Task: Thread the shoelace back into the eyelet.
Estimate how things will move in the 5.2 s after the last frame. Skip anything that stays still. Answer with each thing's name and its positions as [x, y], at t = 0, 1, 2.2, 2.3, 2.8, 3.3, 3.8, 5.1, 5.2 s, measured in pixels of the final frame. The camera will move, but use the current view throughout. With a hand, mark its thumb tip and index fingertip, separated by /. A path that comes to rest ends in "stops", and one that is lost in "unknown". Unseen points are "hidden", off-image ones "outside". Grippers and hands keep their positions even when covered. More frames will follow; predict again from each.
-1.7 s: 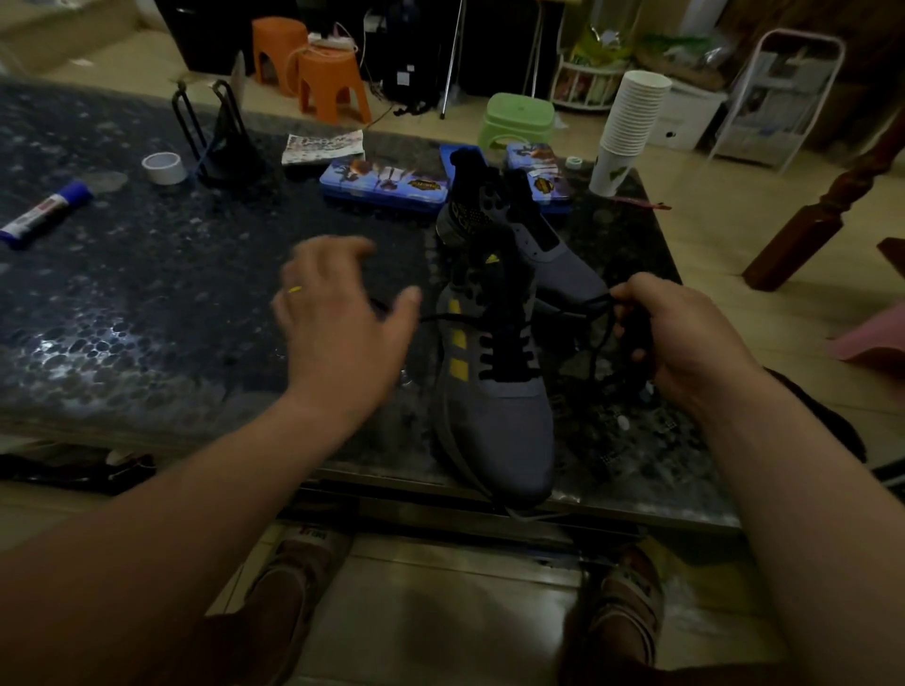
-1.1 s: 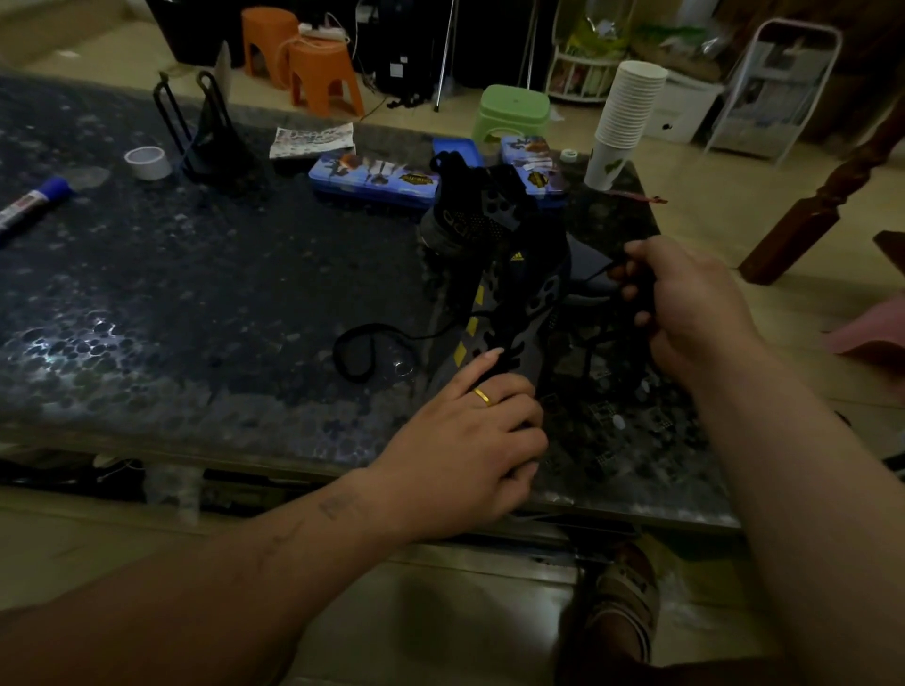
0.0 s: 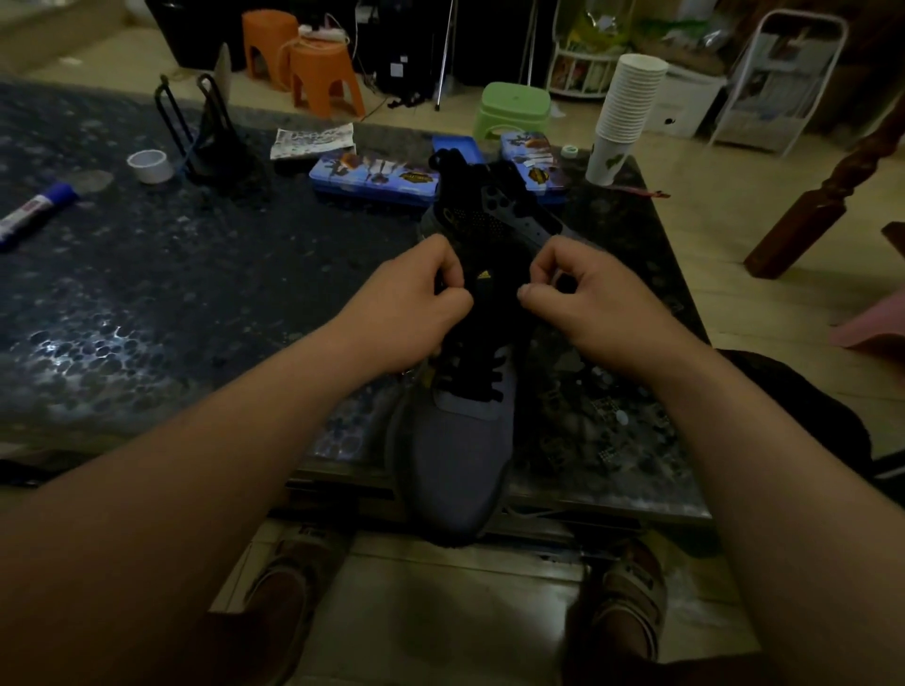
gray sneaker with yellow stripes: [464, 396] [447, 408] [447, 408] [443, 413] [441, 424] [444, 411] [453, 416] [464, 408] [464, 408]
black shoelace: [478, 347] [466, 341] [454, 346] [456, 358] [472, 360] [469, 356] [486, 370] [503, 352] [504, 356]
left hand: [459, 296]/[456, 290] [513, 242]/[505, 278] [357, 274]/[354, 272] [461, 275]/[466, 239] [479, 313]/[495, 315] [468, 329]/[480, 339] [475, 357]/[480, 363] [455, 298]/[477, 293] [446, 282]/[469, 272]
right hand: [523, 285]/[541, 289] [594, 178]/[534, 208] [513, 286]/[490, 320] [469, 312]/[457, 336] [491, 298]/[493, 301] [495, 307]/[497, 314] [523, 336]/[531, 314] [609, 271]/[593, 301] [551, 317]/[550, 346]

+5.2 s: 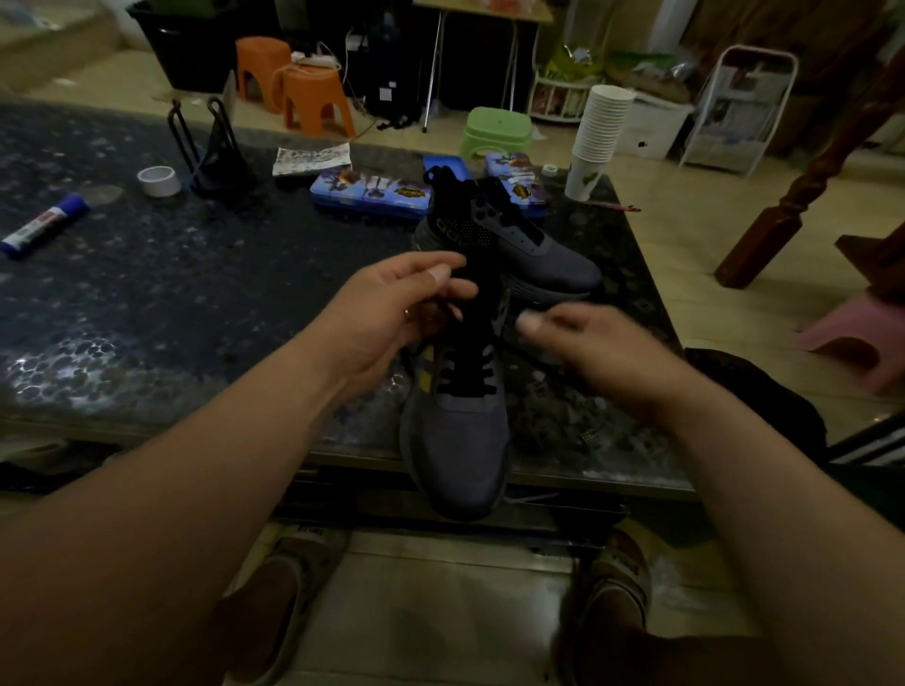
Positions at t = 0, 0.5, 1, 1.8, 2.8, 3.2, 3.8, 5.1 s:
gray sneaker with yellow stripes: [461, 390] [460, 388] [493, 380] [491, 382] [507, 380] [486, 386] [484, 392] [481, 397]
black shoelace: [495, 344] [494, 342] [493, 348] [482, 328] [496, 335] [473, 346] [460, 353] [462, 356]
left hand: [444, 278]/[464, 270] [449, 327]/[471, 259] [450, 340]/[479, 281] [471, 295]/[461, 308] [485, 285]/[485, 277] [452, 322]/[439, 325] [430, 326]/[441, 324] [448, 349]/[451, 345]
right hand: [535, 307]/[535, 334] [557, 299]/[559, 320] [547, 326]/[563, 354] [489, 298]/[485, 299] [503, 311]/[503, 331] [492, 321]/[497, 342] [469, 333]/[469, 343] [468, 335]/[465, 342]

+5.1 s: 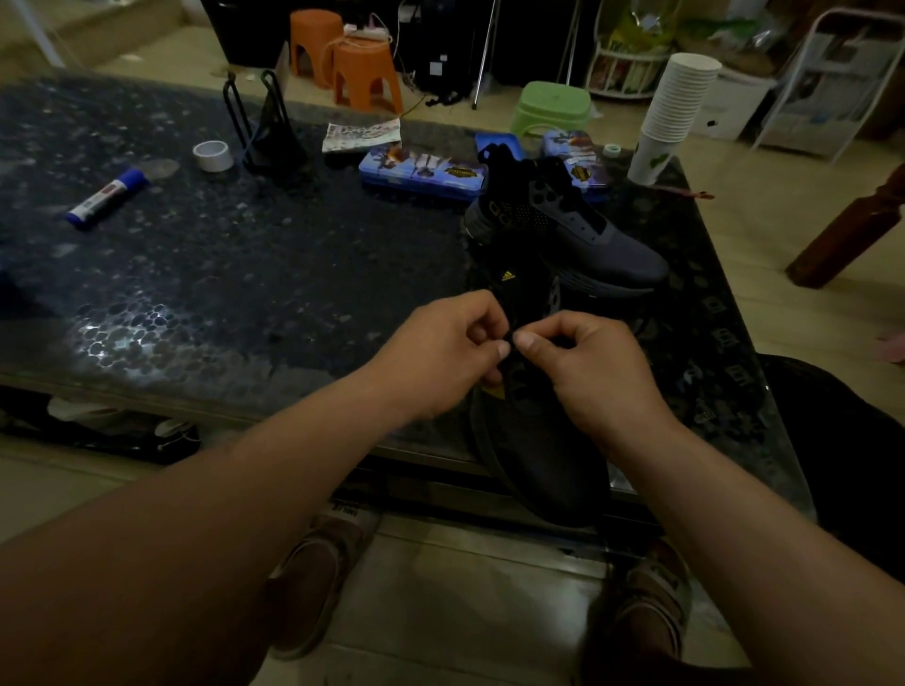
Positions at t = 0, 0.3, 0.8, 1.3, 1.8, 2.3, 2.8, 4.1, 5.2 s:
gray sneaker with yellow stripes: [532, 399] [533, 398] [516, 380] [514, 379] [501, 383] stops
black shoelace: [513, 354] [516, 356] [496, 332] [482, 323] [506, 350] [517, 315] [547, 332] [532, 301] [517, 318]
left hand: [499, 345]/[502, 341] [500, 342]/[499, 341] [432, 252]/[426, 273] [373, 277]/[374, 283] [494, 261]/[499, 245] [440, 208]/[450, 241] [462, 213]/[479, 231] [536, 241]/[539, 264] [499, 250]/[495, 267]
right hand: [521, 331]/[518, 338] [519, 329]/[516, 340] [606, 287]/[591, 304] [518, 404]/[552, 417] [467, 285]/[508, 188] [579, 234]/[572, 245] [645, 211]/[640, 202] [535, 224]/[539, 222] [519, 269]/[535, 280]

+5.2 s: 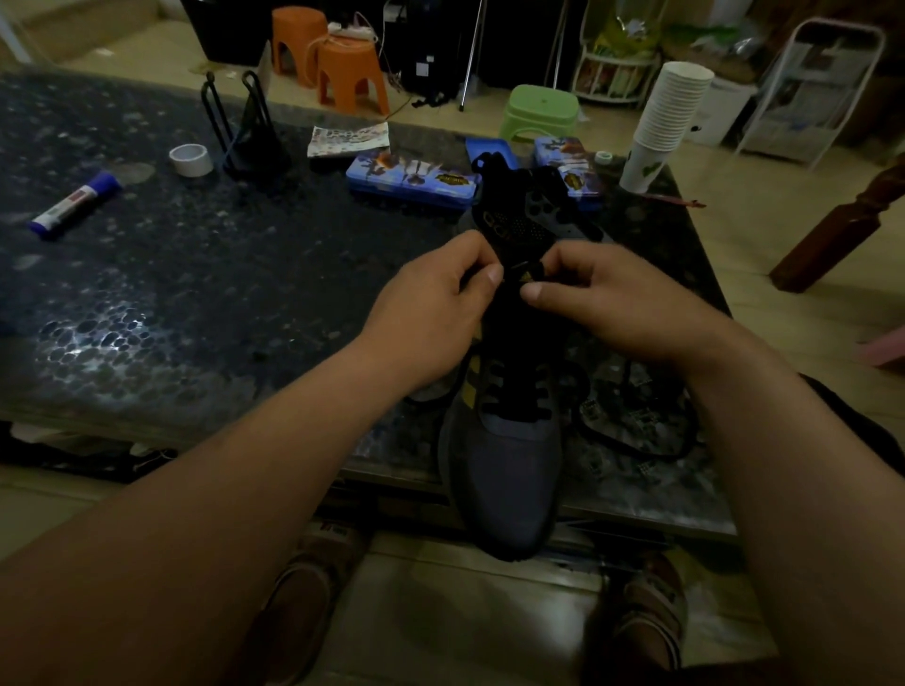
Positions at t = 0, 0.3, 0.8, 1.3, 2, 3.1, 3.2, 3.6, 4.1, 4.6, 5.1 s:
black shoelace: [518, 339] [508, 342] [517, 350] [515, 352] [509, 361] [511, 360] [515, 359] [521, 361] [529, 362] stops
left hand: [498, 269]/[495, 286] [487, 263]/[487, 282] [498, 316]/[504, 326] [498, 325]/[502, 340] [504, 320]/[494, 328] [495, 333]/[498, 341] [502, 331]/[508, 346] [519, 329]/[518, 344] stops
right hand: [520, 289]/[535, 299] [526, 271]/[544, 293] [529, 274]/[554, 296] [531, 274]/[547, 295] [524, 270]/[528, 302] [523, 276]/[522, 301] [521, 273]/[529, 303] [508, 276]/[505, 289] [551, 349]/[547, 345] [543, 344]/[548, 345] [538, 339]/[537, 350]

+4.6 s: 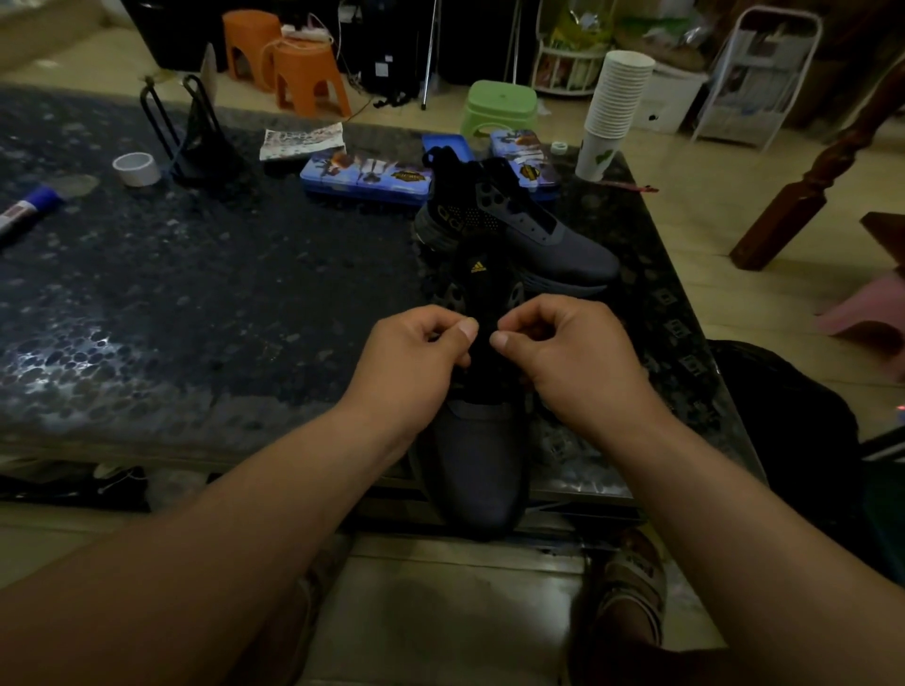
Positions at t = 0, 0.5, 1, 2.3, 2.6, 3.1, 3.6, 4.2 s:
gray sneaker with yellow stripes: [478, 390] [473, 393] [474, 393] [483, 385] [485, 385] [489, 390] [492, 387] [484, 411]
black shoelace: [481, 354] [483, 352] [486, 352] [557, 351] [555, 334] [505, 339] [515, 344] [549, 365]
left hand: [470, 320]/[481, 334] [471, 323]/[478, 334] [471, 329]/[476, 339] [491, 382]/[434, 312] [490, 381]/[434, 313] [492, 382]/[439, 315] [498, 381]/[444, 306] [533, 379]/[538, 343]
right hand: [495, 332]/[500, 332] [491, 327]/[490, 338] [500, 325]/[495, 334] [653, 269]/[660, 319] [623, 296]/[639, 310] [531, 375]/[511, 363] [545, 364]/[541, 385] [565, 376]/[580, 373]

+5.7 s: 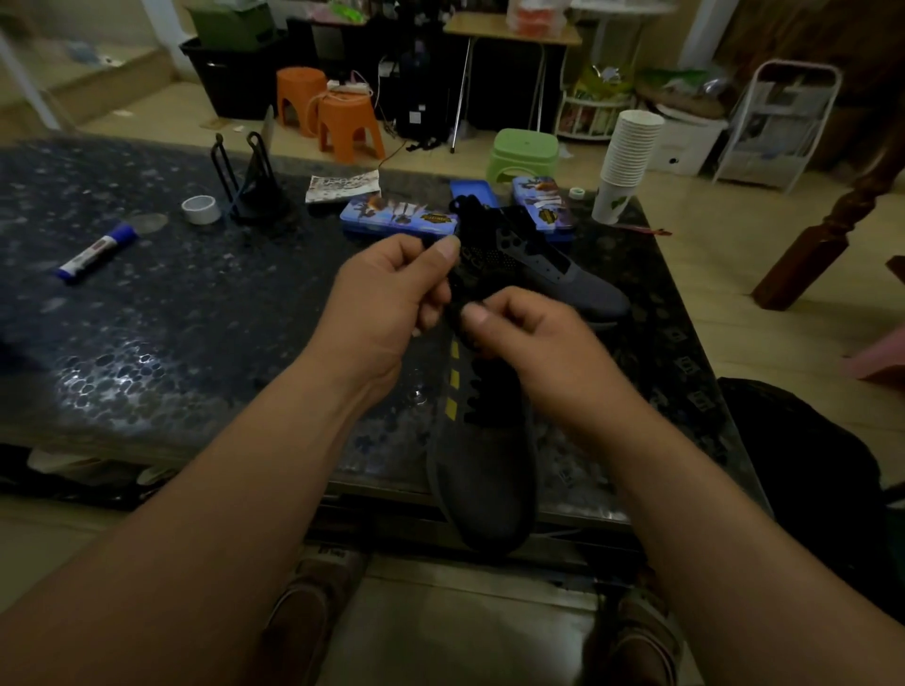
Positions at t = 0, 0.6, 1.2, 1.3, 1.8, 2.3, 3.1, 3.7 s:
gray sneaker with yellow stripes: [484, 410] [484, 410] [484, 410] [484, 410] [484, 410] [487, 404] [504, 423] [506, 428]
black shoelace: [478, 356] [502, 355] [555, 357] [561, 358] [531, 353] [525, 366] [515, 384] [513, 388]
left hand: [453, 246]/[441, 273] [469, 263]/[475, 287] [564, 359]/[554, 398] [579, 369]/[560, 409] [523, 313]/[508, 340] [501, 307]/[499, 277] [508, 312]/[498, 315] [521, 316]/[501, 320]
right hand: [462, 316]/[465, 332] [535, 320]/[544, 345] [547, 312]/[531, 337] [562, 304]/[552, 325] [581, 293]/[571, 300] [577, 342]/[560, 342] [533, 356]/[532, 367] [529, 363]/[532, 373]

